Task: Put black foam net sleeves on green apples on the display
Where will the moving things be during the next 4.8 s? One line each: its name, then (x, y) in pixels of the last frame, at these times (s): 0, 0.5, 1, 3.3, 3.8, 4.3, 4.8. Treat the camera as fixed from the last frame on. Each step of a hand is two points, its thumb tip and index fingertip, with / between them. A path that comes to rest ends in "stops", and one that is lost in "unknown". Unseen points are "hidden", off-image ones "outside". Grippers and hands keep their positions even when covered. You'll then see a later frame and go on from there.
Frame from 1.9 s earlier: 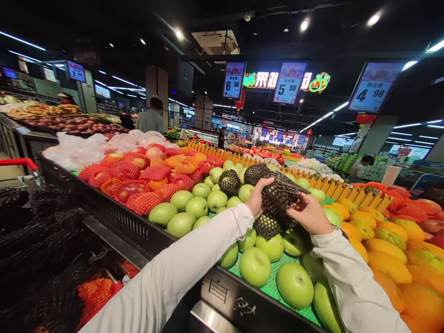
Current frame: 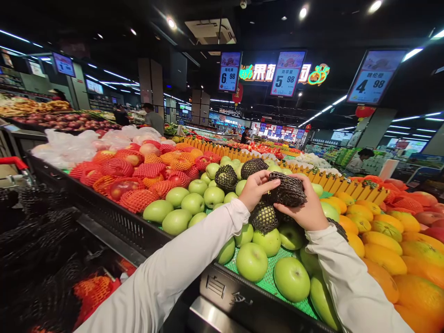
black foam net sleeve: (286, 190) (296, 189) (290, 185) (305, 179) (289, 186) (288, 184) (246, 161)
green apple: (287, 192) (295, 191) (288, 187) (304, 181) (289, 187) (288, 185) (244, 161)
left hand: (283, 182)/(276, 181) (282, 177)/(276, 176) (287, 184)/(284, 179) (289, 186)/(278, 184) (275, 179)/(269, 180) (287, 188)/(285, 174) (259, 165)/(234, 150)
right hand: (275, 204)/(288, 179) (278, 200)/(295, 174) (273, 202)/(293, 169) (290, 187)/(297, 173) (284, 188)/(296, 171) (278, 195)/(293, 171) (282, 190)/(296, 171)

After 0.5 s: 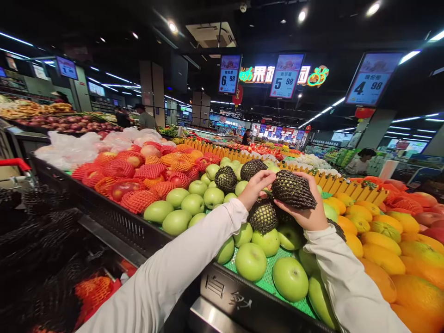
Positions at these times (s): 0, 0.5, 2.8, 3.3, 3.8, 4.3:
black foam net sleeve: (293, 190) (287, 185) (302, 180) (287, 186) (286, 184) (244, 162)
green apple: (293, 191) (286, 187) (301, 182) (287, 187) (286, 185) (243, 162)
left hand: (280, 177)/(275, 177) (286, 185)/(283, 179) (287, 186)/(277, 185) (274, 179)/(268, 181) (285, 189)/(284, 175) (258, 165)/(234, 151)
right hand: (277, 200)/(294, 175) (272, 203)/(291, 170) (288, 187)/(295, 173) (283, 188)/(294, 172) (276, 195)/(292, 171) (280, 191)/(295, 171)

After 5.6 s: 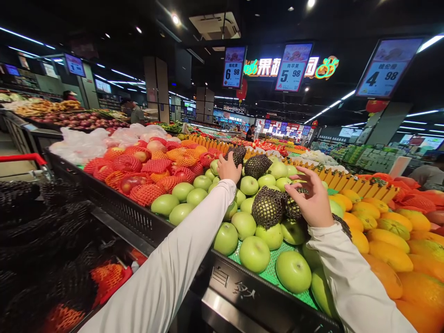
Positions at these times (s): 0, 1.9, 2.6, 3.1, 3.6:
black foam net sleeve: hidden hidden hidden (192, 163) (278, 185)
right hand: (284, 188)/(295, 168) (283, 186)/(282, 186) (284, 187)/(281, 188) (282, 187)/(280, 189) (275, 193)/(280, 183)

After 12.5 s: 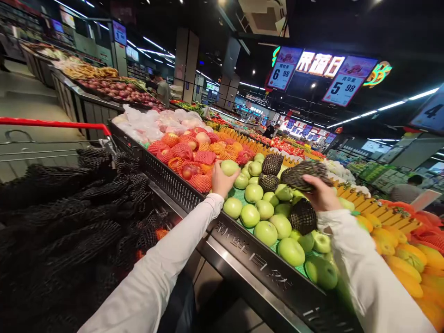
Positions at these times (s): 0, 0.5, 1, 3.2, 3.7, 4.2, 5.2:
black foam net sleeve: (305, 176) (230, 178) (235, 184) stops
green apple: (305, 178) (230, 179) (237, 184) (235, 188) stops
green apple: (229, 168) (215, 166) (217, 168) hidden hidden (358, 210) (336, 207)
black foam net sleeve: hidden hidden hidden hidden (111, 183) (243, 162) (329, 201)
left hand: (239, 171)/(225, 163) (224, 163)/(209, 163) (227, 166)/(210, 163) (117, 197)/(106, 195) (99, 177)/(96, 177) (247, 148)/(233, 148) unknown
right hand: (303, 175)/(304, 174) (225, 187)/(232, 174) (236, 193)/(242, 177) unknown

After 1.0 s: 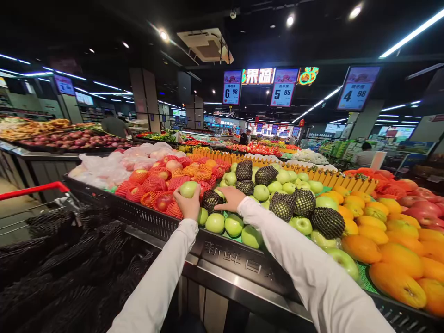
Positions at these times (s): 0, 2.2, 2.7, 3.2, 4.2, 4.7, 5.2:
green apple: (189, 191) hidden hidden (309, 189) (296, 192) (287, 182) (292, 186)
black foam net sleeve: hidden hidden (72, 244) (209, 178) (294, 188) (298, 187) (293, 183)
left hand: (199, 186)/(183, 187) (84, 257)/(69, 259) (55, 242)/(51, 244) (207, 165)/(196, 169) unknown

